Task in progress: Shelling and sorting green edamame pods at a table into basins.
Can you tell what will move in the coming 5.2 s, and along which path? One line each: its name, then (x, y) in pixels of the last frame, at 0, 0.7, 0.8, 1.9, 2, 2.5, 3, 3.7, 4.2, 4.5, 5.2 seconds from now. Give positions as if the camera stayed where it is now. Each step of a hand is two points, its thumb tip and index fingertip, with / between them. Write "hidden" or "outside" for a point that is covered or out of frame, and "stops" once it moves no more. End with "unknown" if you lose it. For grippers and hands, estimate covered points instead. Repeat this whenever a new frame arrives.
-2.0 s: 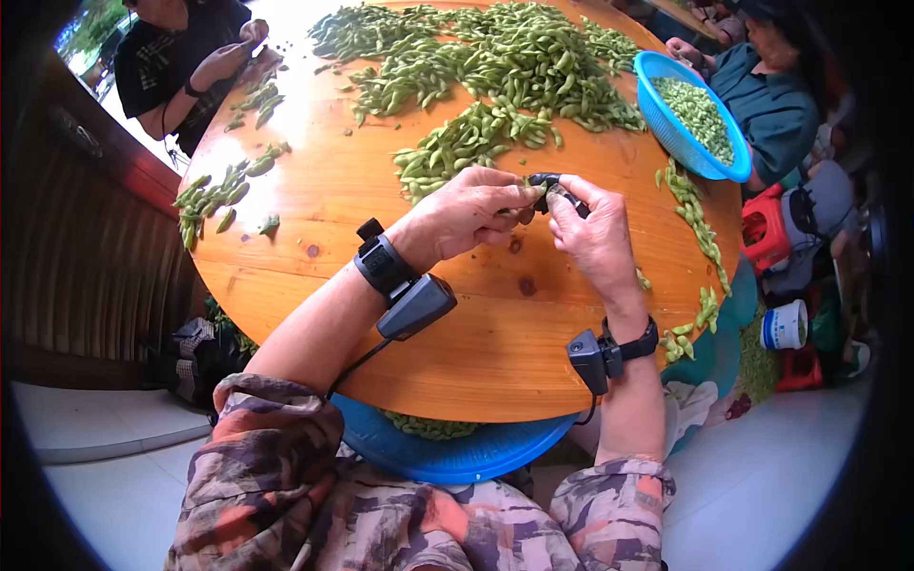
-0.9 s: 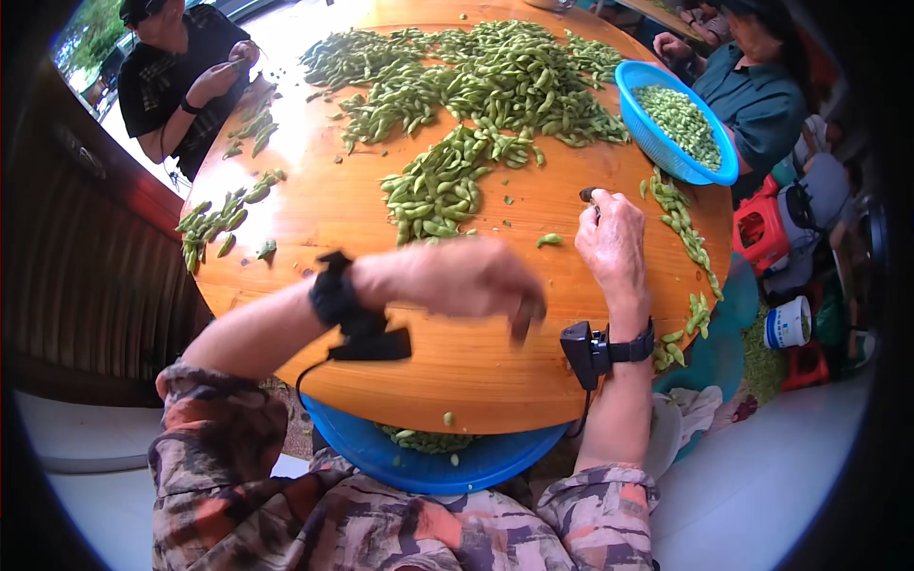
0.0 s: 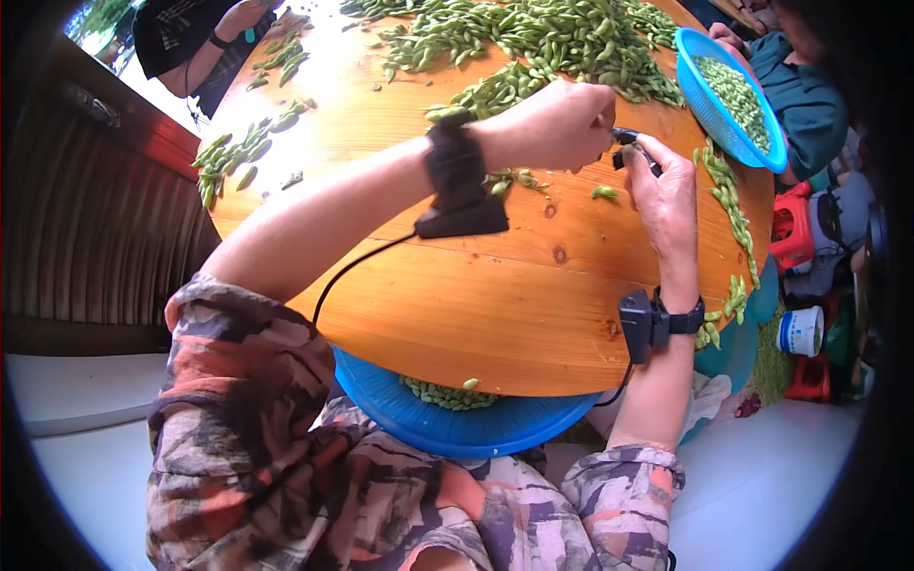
small black shelling tool: (638, 156) (587, 173) (588, 175) (593, 176) (591, 175) (582, 180) (586, 178) (602, 169) (594, 173) (600, 160) (584, 181)
left hand: (598, 133)/(596, 130) (561, 170)/(548, 174) (557, 173)/(544, 180) (554, 167)/(553, 182) (555, 163)/(560, 180) (550, 164)/(562, 169) (545, 161)/(559, 161) (557, 174)/(560, 187) (566, 173)/(560, 195) (553, 158)/(560, 188) (549, 166)/(557, 196)
right hand: (630, 151)/(619, 141) (574, 174)/(558, 161) (573, 177)/(555, 163) (575, 172)/(566, 161) (573, 174)/(568, 160) (571, 173)/(567, 157) (577, 173)/(569, 150) (574, 168)/(562, 149) (564, 173)/(556, 158) (585, 156)/(569, 144) (564, 182)/(566, 151)

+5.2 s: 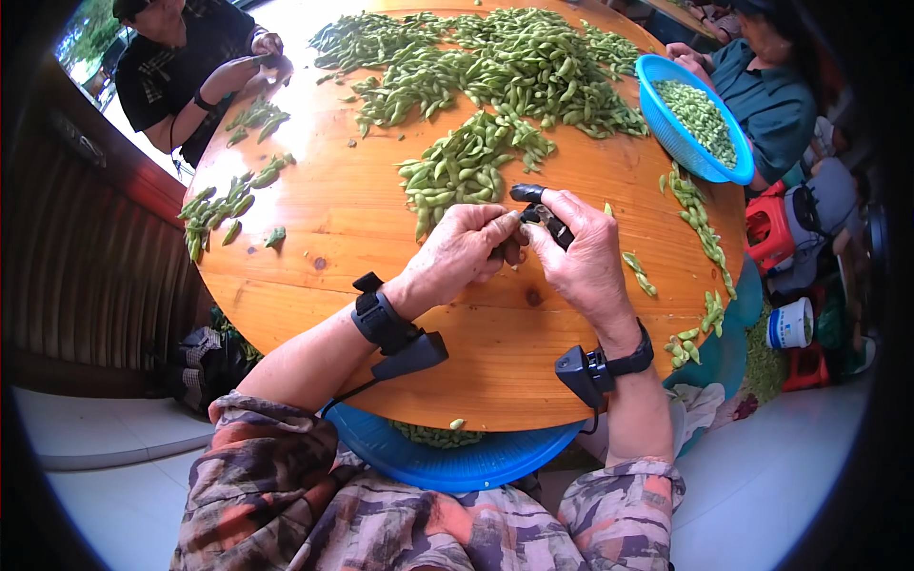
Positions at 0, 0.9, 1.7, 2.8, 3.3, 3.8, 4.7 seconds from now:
small black shelling tool: (550, 224) (537, 231) (535, 229) (558, 211) (570, 205) (568, 207) (595, 197)
green edamame pod: (520, 221) hidden hidden (527, 222) (533, 219) (536, 217) (572, 231)
handful of shelled green beans: hidden hidden hidden (499, 249) (502, 247) (510, 242) (523, 234)
left hand: (515, 213)/(525, 241) (517, 219)/(522, 242) (523, 224)/(529, 247) (518, 220)/(517, 229) (515, 217)/(527, 225) (525, 220)/(532, 228) (509, 225)/(537, 215)
right hand: (530, 227)/(531, 197) (534, 232)/(526, 202) (537, 231)/(522, 201) (538, 223)/(531, 189) (546, 216)/(537, 182) (546, 218)/(539, 183) (587, 194)/(585, 178)

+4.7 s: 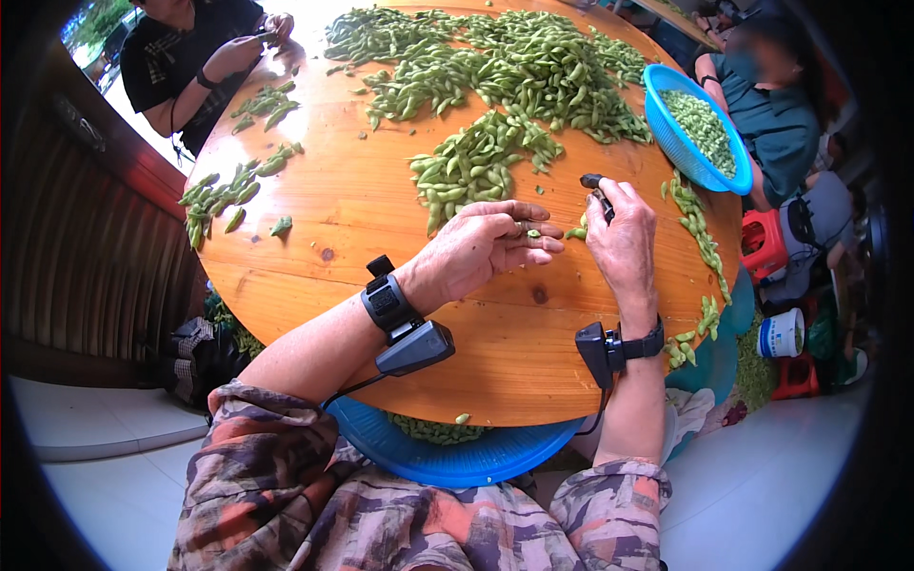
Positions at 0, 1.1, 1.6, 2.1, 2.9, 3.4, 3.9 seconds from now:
small black shelling tool: (601, 200) (574, 213) (576, 209) (584, 208) (580, 208) (581, 207) (559, 176)
handful of shelled green beans: (531, 233) (530, 230) (543, 268) hidden hidden hidden hidden
left hand: (518, 223)/(545, 216) (522, 228)/(548, 220) (539, 268)/(560, 281) (453, 436)/(469, 425) (377, 476)/(386, 464) (398, 485)/(433, 460) (449, 207)/(441, 198)
right hand: (593, 197)/(592, 181) (574, 216)/(571, 203) (575, 215)/(573, 203) (578, 211)/(577, 198) (577, 211)/(576, 200) (579, 206)/(578, 195) (548, 177)/(538, 160)

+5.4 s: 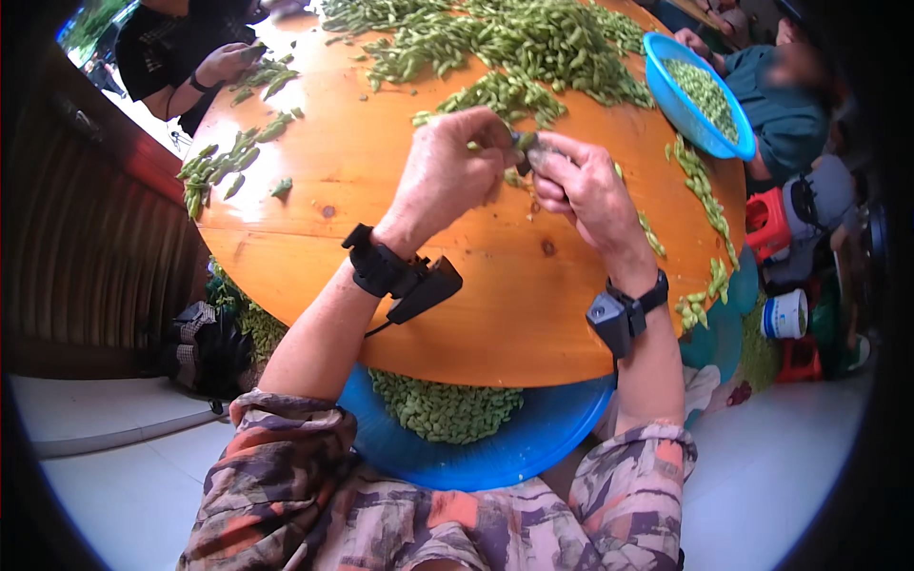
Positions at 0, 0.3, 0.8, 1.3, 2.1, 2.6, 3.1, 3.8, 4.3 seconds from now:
small black shelling tool: (531, 153) (533, 153) (543, 158) (547, 150) (532, 189) (541, 180) (538, 180) (524, 174) (544, 172)
green edamame pod: (523, 144) (525, 148) (524, 148) (533, 142) (500, 184) (510, 160) (504, 169) (501, 153) (518, 143)
left hand: (512, 155)/(505, 157) (505, 144)/(496, 148) (526, 160)/(512, 149) (507, 154)/(510, 169) (493, 167)/(492, 163) (514, 166)/(508, 171) (493, 170)/(494, 169) (489, 155)/(510, 141) (496, 147)/(510, 143)
right hand: (536, 153)/(520, 155) (544, 153)/(526, 152) (534, 158)/(515, 161) (543, 155)/(520, 143) (517, 193)/(510, 189) (520, 181)/(508, 184) (529, 181)/(520, 175) (519, 176)/(513, 158) (533, 166)/(530, 148)

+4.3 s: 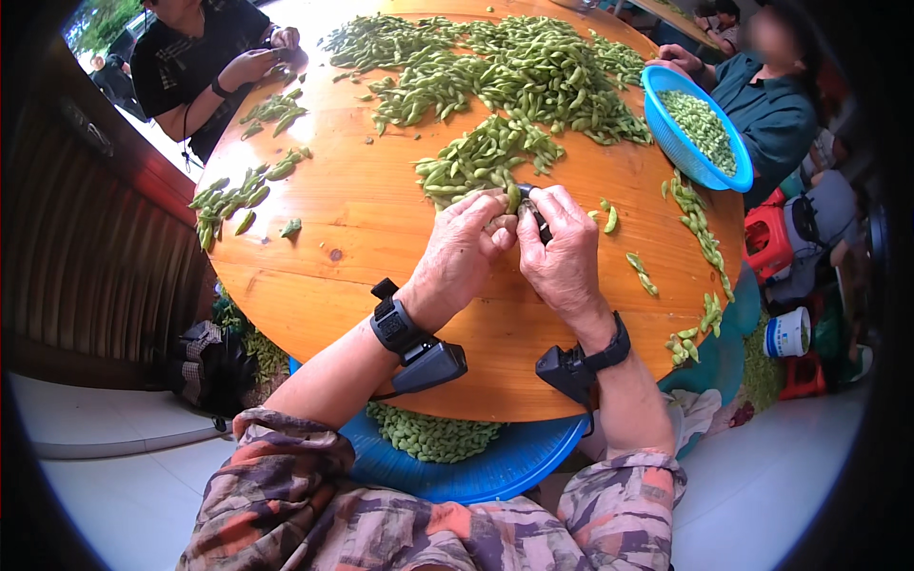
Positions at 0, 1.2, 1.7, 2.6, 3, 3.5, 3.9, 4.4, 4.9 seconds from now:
small black shelling tool: (538, 220) (524, 227) (545, 206) (627, 225) (580, 208) (547, 195) (535, 203) (535, 205) (531, 224)
green edamame pod: (513, 197) (491, 204) (502, 200) (599, 221) (608, 221) (620, 219) stops
green edamame pod: hidden hidden hidden hidden hidden (510, 176) (514, 192) (511, 205) (491, 233)
left hand: (493, 197)/(507, 192) (479, 206)/(490, 201) (491, 210)/(502, 201) (450, 175)/(450, 175) (426, 200)/(427, 189) (508, 195)/(509, 198) (504, 209)/(510, 216) (497, 212)/(503, 221) (514, 211)/(504, 221)
right hand: (529, 214)/(525, 196) (516, 217)/(510, 200) (524, 210)/(510, 202) (624, 220)/(618, 216) (576, 207)/(568, 197) (536, 195)/(517, 183) (526, 205)/(509, 204) (531, 209)/(509, 200) (515, 226)/(505, 212)

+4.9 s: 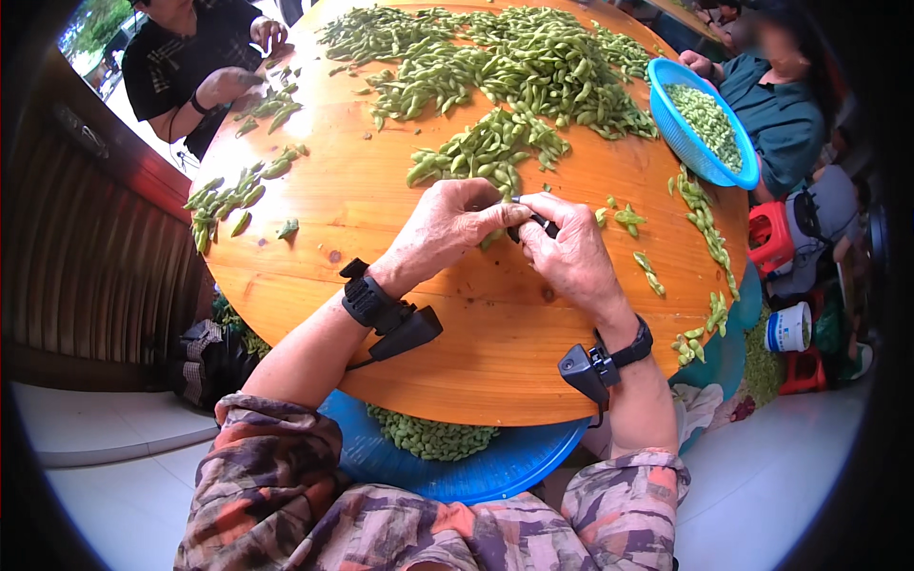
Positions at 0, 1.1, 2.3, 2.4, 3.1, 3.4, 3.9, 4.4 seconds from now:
small black shelling tool: (537, 221) (565, 196) (551, 216) (549, 216) (535, 218) (522, 207) (556, 200) (594, 177)
green edamame pod: (496, 231) (505, 188) (505, 212) (504, 211) (500, 212) (508, 198) (510, 192) (551, 179)
handful of shelled green beans: hidden (482, 227) (481, 237) (481, 236) (488, 242) (496, 246) (501, 237) (504, 236)
left hand: (519, 209)/(509, 218) (497, 197)/(509, 199) (492, 210)/(493, 204) (492, 211)/(495, 202) (499, 217)/(514, 205) (504, 211)/(519, 202) (508, 210)/(519, 208) (513, 216)/(528, 220)
right hand: (521, 224)/(510, 209) (535, 197)/(535, 172) (522, 231)/(511, 192) (523, 229)/(512, 190) (524, 229)/(515, 192) (524, 222)/(519, 186) (535, 211)/(524, 187) (578, 190)/(567, 168)

